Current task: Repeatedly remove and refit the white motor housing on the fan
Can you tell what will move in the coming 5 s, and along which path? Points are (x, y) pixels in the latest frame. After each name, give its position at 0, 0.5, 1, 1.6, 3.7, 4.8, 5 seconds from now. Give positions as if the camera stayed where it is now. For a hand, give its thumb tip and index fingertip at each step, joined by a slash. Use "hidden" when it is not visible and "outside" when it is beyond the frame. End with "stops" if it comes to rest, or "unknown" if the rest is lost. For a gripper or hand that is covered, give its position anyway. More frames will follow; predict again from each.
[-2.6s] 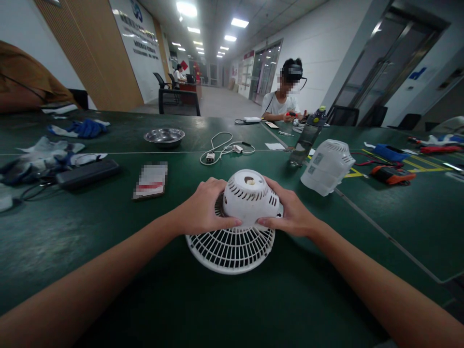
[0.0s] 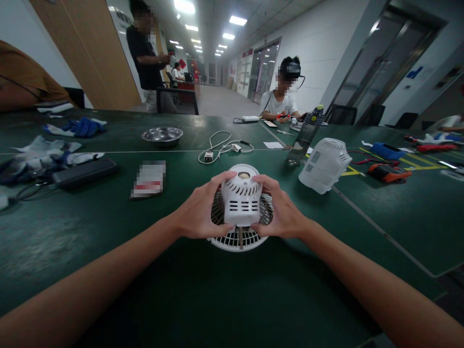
white fan grille with motor: (239, 228) (240, 229) (240, 229) (238, 229) (240, 192) (236, 191) (236, 191)
white vented motor housing: (242, 198) (242, 200) (242, 200) (243, 200) hidden (290, 178) (290, 178)
stack of white motor housings: (324, 165) (324, 165) (324, 165) (324, 165) (324, 165) (339, 145) (320, 145)
left hand: (231, 227)/(235, 173) (231, 230)/(235, 175) (230, 234)/(235, 176) (234, 232)/(237, 175) (218, 190)/(217, 187) stops
right hand: (252, 227)/(252, 179) (253, 231)/(252, 183) (248, 233)/(248, 182) (243, 230)/(241, 178) unknown

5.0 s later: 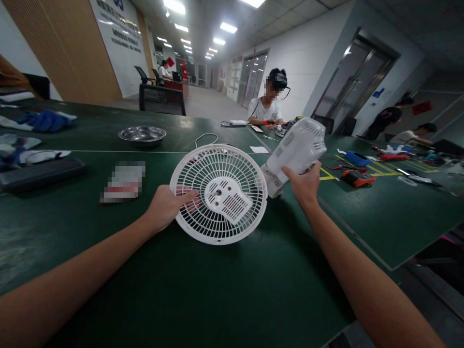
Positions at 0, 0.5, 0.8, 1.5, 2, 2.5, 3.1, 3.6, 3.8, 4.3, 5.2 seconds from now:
white fan grille with motor: (219, 194) (219, 195) (219, 194) (219, 194) (219, 194) (219, 194) (219, 194) (219, 194) (219, 194) (220, 189) (217, 219)
stack of white motor housings: (296, 152) (305, 160) (310, 164) (310, 164) (309, 164) (308, 163) (303, 170) stops
white vented motor housing: hidden hidden hidden hidden hidden hidden (294, 152) (263, 176) (259, 175) stops
left hand: (200, 192)/(198, 191) (199, 192)/(198, 191) (199, 192)/(198, 191) (199, 192)/(197, 190) (199, 192)/(197, 191) (198, 193)/(197, 191) (199, 192)/(198, 192) (200, 193)/(199, 191) (199, 193)/(198, 193) (197, 191)/(194, 190) (206, 207)/(207, 189)
right hand: (283, 168)/(303, 160) (296, 171)/(316, 164) (309, 169)/(327, 161) (314, 165)/(331, 156) (316, 164)/(329, 157) (315, 163)/(330, 156) (290, 170)/(311, 153) (260, 191)/(271, 183) (259, 183)/(267, 173) (250, 189)/(237, 185) (238, 216)/(241, 185)

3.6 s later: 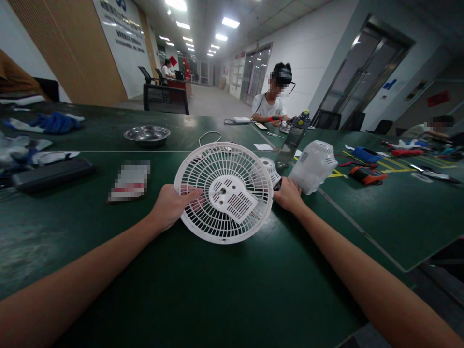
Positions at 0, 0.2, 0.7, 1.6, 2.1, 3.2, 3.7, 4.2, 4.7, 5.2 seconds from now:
white fan grille with motor: (223, 192) (223, 192) (224, 188) (222, 218) (221, 217) (220, 224) (221, 226) (218, 234) (218, 234) (225, 223)
white vented motor housing: (268, 174) (265, 173) (265, 173) (265, 173) (264, 175) (233, 189) (234, 193) (234, 196) (234, 197) (230, 196)
left hand: (204, 191)/(203, 190) (203, 192)/(202, 192) (201, 189)/(198, 189) (210, 205)/(211, 187) (213, 210)/(214, 189) (214, 212)/(213, 178) (217, 216)/(218, 188) (222, 219)/(221, 190) (223, 220)/(219, 191) (216, 211)/(220, 171)
right hand: (265, 189)/(276, 181) (264, 181)/(272, 170) (255, 188)/(241, 183) (243, 215)/(246, 183) (265, 187)/(273, 164) (242, 212)/(249, 167) (242, 216)/(246, 169) (240, 219)/(241, 174) (241, 220)/(242, 178) (242, 221)/(244, 173)

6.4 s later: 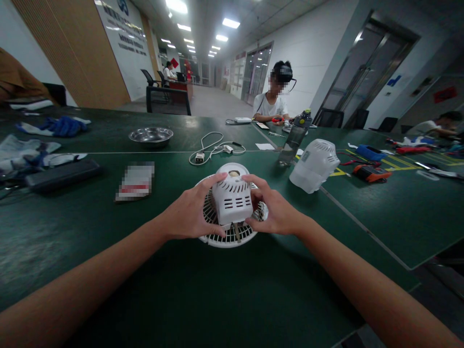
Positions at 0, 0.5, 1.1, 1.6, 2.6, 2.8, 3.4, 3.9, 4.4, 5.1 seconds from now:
white fan grille with motor: (231, 223) (230, 222) (225, 211) (225, 196) (233, 192) (230, 191) stops
stack of white motor housings: (314, 165) (314, 165) (314, 165) (314, 165) (314, 165) (314, 165) (316, 163) (327, 147) (299, 156) (314, 160)
white vented motor housing: (233, 198) (234, 197) (241, 186) (255, 172) (276, 172) (279, 172) (283, 177) (283, 177) hidden hidden
left hand: (224, 231)/(224, 174) (225, 229)/(223, 174) (201, 182)/(201, 173) unknown
right hand: (246, 223)/(241, 177) (247, 222)/(242, 175) (255, 203)/(256, 164) (255, 193)/(264, 163) unknown

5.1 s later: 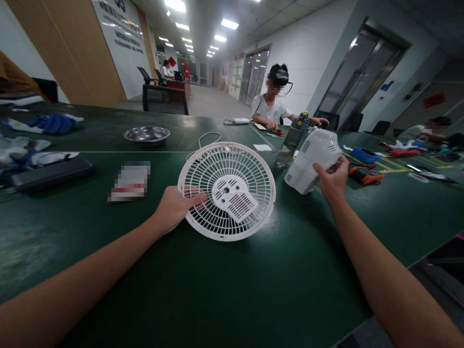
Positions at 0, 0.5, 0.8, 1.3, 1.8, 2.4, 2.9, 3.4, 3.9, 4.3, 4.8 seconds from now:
white fan grille with motor: (226, 191) (226, 191) (227, 192) (226, 192) (227, 191) (227, 192) (227, 191) (231, 187) (222, 219) stops
white vented motor housing: hidden hidden hidden hidden (324, 144) (262, 176) (258, 173) (258, 173) (258, 173) (257, 174) (261, 173)
left hand: (207, 196)/(205, 193) (207, 196)/(205, 192) (207, 196)/(205, 193) (207, 196)/(205, 192) (208, 196)/(205, 192) (208, 195)/(206, 193) (207, 195)/(204, 194) (200, 187)/(201, 178) (207, 195)/(210, 182) (216, 211)/(219, 189) (218, 213)/(221, 190)
right hand: (314, 164)/(335, 153) (317, 163)/(330, 152) (317, 164)/(331, 151) (316, 162)/(330, 150) (316, 164)/(340, 148) (259, 185)/(271, 175) (259, 183)/(254, 183) (260, 187)/(259, 174) (241, 210)/(249, 185) (260, 185)/(266, 167) (272, 171)/(270, 168)

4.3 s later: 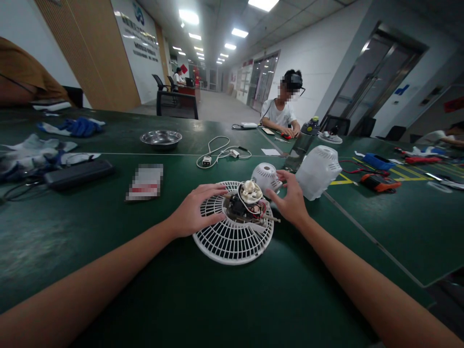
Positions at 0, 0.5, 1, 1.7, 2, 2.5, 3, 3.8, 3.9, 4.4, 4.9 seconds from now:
white fan grille with motor: (233, 223) (233, 224) (234, 228) (229, 241) (228, 241) (228, 241) (228, 241) (233, 236) (234, 236) stops
white vented motor housing: (266, 179) (270, 178) (254, 188) (246, 205) (245, 203) (244, 203) (244, 204) (237, 204) stops
left hand: (226, 214)/(229, 192) (227, 216)/(231, 194) (228, 216)/(230, 194) (224, 223)/(233, 193) (230, 227)/(231, 201) (231, 228)/(231, 200) (231, 229)/(233, 197) (223, 223)/(229, 179) (225, 232)/(226, 176) (229, 232)/(228, 175) (229, 231)/(230, 178)
right hand: (269, 190)/(275, 172) (281, 177)/(278, 173) (267, 202)/(273, 173) (254, 229)/(258, 181) (254, 228)/(258, 180) (252, 226)/(254, 179) (251, 226)/(253, 180) (252, 233)/(252, 185) (249, 236)/(252, 183) (248, 234)/(250, 187) (250, 233)/(250, 188)

